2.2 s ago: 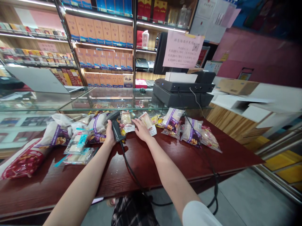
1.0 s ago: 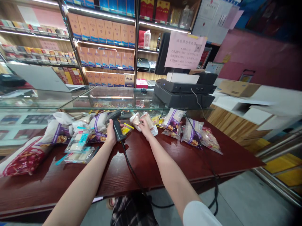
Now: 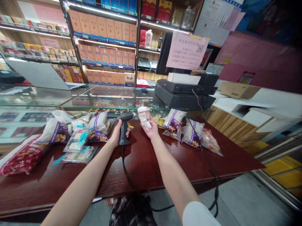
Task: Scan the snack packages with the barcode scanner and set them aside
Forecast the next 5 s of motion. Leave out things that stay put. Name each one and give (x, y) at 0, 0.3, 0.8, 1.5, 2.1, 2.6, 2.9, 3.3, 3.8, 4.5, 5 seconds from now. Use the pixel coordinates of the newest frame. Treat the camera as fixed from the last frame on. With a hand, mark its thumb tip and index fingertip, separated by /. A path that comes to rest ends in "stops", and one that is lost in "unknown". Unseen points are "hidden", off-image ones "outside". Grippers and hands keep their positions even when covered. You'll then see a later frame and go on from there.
black barcode scanner: (124, 127) (126, 127) (126, 127) (118, 125) (118, 125) (117, 125) (121, 125) (125, 128) (124, 128) (122, 127) (117, 124)
beige cake packet with white edges: (144, 117) (143, 117) (142, 117) (157, 116) stops
yellow snack packet: (130, 127) (130, 127) (130, 127) (130, 127) (130, 130) (135, 125) (141, 118) (141, 118) (140, 118) (164, 114) (164, 118)
left hand: (122, 119)/(130, 124) (123, 119)/(130, 126) (123, 119)/(129, 127) (114, 118)/(120, 123) (111, 119)/(121, 123) (110, 119)/(120, 122) (117, 119)/(125, 123) (122, 120)/(130, 126) (121, 119)/(129, 125) (118, 119)/(126, 124) (119, 118)/(121, 123)
right hand: (148, 121)/(147, 115) (147, 122)/(146, 115) (146, 122)/(144, 115) (155, 122)/(154, 114) (136, 129)/(132, 127) (133, 130)/(134, 122) (145, 119)/(144, 118) (145, 121)/(143, 117) (144, 121)/(143, 118) (158, 119)/(161, 112) (152, 121)/(154, 114)

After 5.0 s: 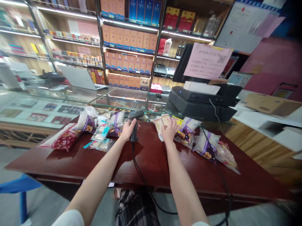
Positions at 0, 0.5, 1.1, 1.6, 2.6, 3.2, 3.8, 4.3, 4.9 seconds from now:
black barcode scanner: (134, 124) (102, 117) (117, 118) (117, 115) (127, 123) (128, 123) (126, 121) (126, 121) (123, 121)
purple and white snack bag: (117, 120) (117, 120) (117, 120) (117, 120) (148, 119) (147, 119) (152, 117) (177, 120) (174, 120)
left hand: (136, 119)/(137, 123) (100, 110)/(106, 113) (115, 112)/(123, 116) (113, 110)/(122, 113) (128, 116)/(133, 122) (129, 116)/(133, 124) (126, 115)/(132, 121) (125, 116)/(131, 122) (121, 114)/(126, 119)
right hand: (165, 126)/(167, 119) (146, 133)/(146, 126) (139, 132)/(139, 123) (135, 140)/(133, 128) (155, 121)/(151, 121) (153, 123)/(151, 122) (156, 121)/(155, 119) (170, 124)/(175, 118) (147, 128)/(144, 122)

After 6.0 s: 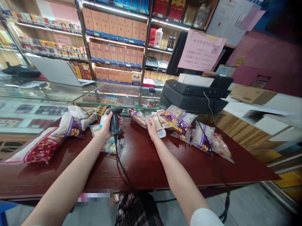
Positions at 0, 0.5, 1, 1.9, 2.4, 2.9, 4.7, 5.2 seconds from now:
black barcode scanner: (115, 119) (117, 121) (117, 121) (120, 125) (121, 126) (122, 126) (115, 119) (115, 120)
purple and white snack bag: (138, 117) (136, 120) (134, 123) (151, 114) (147, 111) (148, 112) (162, 111) (163, 111)
left hand: (111, 113)/(119, 116) (117, 113)/(124, 119) (117, 113)/(124, 118) (122, 116)/(128, 125) (124, 118)/(128, 126) (124, 117)/(129, 125) (113, 111)/(119, 117) (111, 113)/(118, 118)
right hand: (147, 121)/(146, 120) (139, 127)/(141, 122) (137, 135)/(142, 124) (151, 121)/(157, 112) (151, 121)/(154, 114) (151, 122)/(154, 115) (147, 123)/(146, 115) (133, 135)/(126, 127)

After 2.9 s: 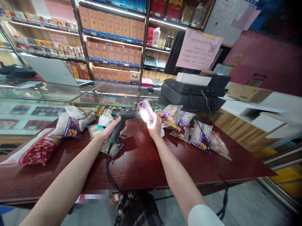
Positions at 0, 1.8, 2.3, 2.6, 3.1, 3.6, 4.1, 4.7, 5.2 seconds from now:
black barcode scanner: (120, 126) (113, 118) (113, 119) (108, 117) (112, 119) (119, 125) (120, 125) (119, 125) (116, 125)
purple and white snack bag: (146, 111) (160, 110) stops
clear snack packet with teal ends: hidden hidden (120, 130) (130, 127) (141, 120) (144, 116) (144, 115) (144, 115) (150, 111)
left hand: (122, 116)/(127, 124) (111, 110)/(117, 117) (109, 112)/(116, 117) (104, 109)/(114, 114) (112, 112)/(118, 118) (119, 116)/(125, 122) (120, 117)/(126, 123) (119, 116)/(125, 123) (120, 116)/(123, 124)
right hand: (150, 121)/(152, 114) (146, 123)/(144, 115) (131, 135)/(125, 127) (132, 132)/(132, 127) (142, 122)/(141, 120) (151, 116)/(149, 117) (152, 117)/(149, 117) (152, 117)/(149, 116) (155, 114)/(153, 111)

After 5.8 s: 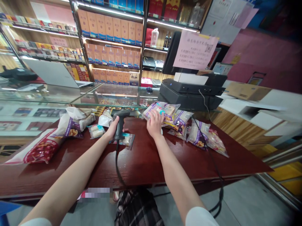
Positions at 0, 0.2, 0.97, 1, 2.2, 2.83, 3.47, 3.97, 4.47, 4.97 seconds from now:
black barcode scanner: (120, 124) (116, 121) (108, 116) (108, 116) (121, 126) (121, 125) (104, 126) (91, 126) (89, 125) (89, 127)
clear snack packet with teal ends: (158, 115) (155, 131) stops
clear snack packet with teal ends: (125, 139) (125, 139) (128, 128) (129, 128) (143, 115) (143, 115) (138, 122) (121, 130) (129, 129) (129, 129)
white-backed cake packet: (105, 119) (105, 119) (105, 119) (105, 119) (105, 119) (105, 119) (105, 119) (105, 119) (107, 118) (116, 117)
left hand: (118, 115)/(123, 123) (111, 114)/(119, 121) (102, 110)/(112, 115) (101, 110)/(112, 115) (120, 117)/(128, 124) (119, 116)/(127, 123) unknown
right hand: (149, 120)/(146, 113) (137, 127)/(133, 123) (128, 136)/(127, 129) (129, 134)/(128, 128) (149, 118)/(148, 114) (148, 118)/(147, 114) (142, 127)/(138, 124) (125, 130)/(120, 124) (110, 123)/(114, 119) (122, 124)/(126, 115)

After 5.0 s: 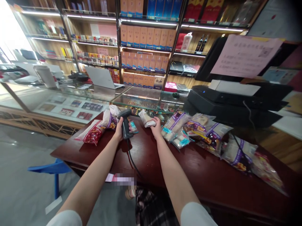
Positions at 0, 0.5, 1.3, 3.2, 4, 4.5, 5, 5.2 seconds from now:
black barcode scanner: (126, 123) (131, 127) (131, 128) hidden (127, 124) (130, 126) stops
white-backed cake packet: (147, 119) (149, 115) (149, 117) (166, 127) stops
clear snack packet with teal ends: (133, 127) (133, 127) (133, 127) (133, 127) (147, 121) (151, 119) (148, 120) (147, 119)
left hand: (122, 116)/(130, 121) (130, 119)/(136, 125) (131, 120)/(137, 127) unknown
right hand: (150, 125)/(154, 118) (152, 124)/(155, 118) (153, 125)/(154, 118) (135, 135)/(136, 127) (152, 123)/(151, 122) (158, 121)/(154, 121) (153, 122)/(151, 122) (153, 122)/(151, 122)

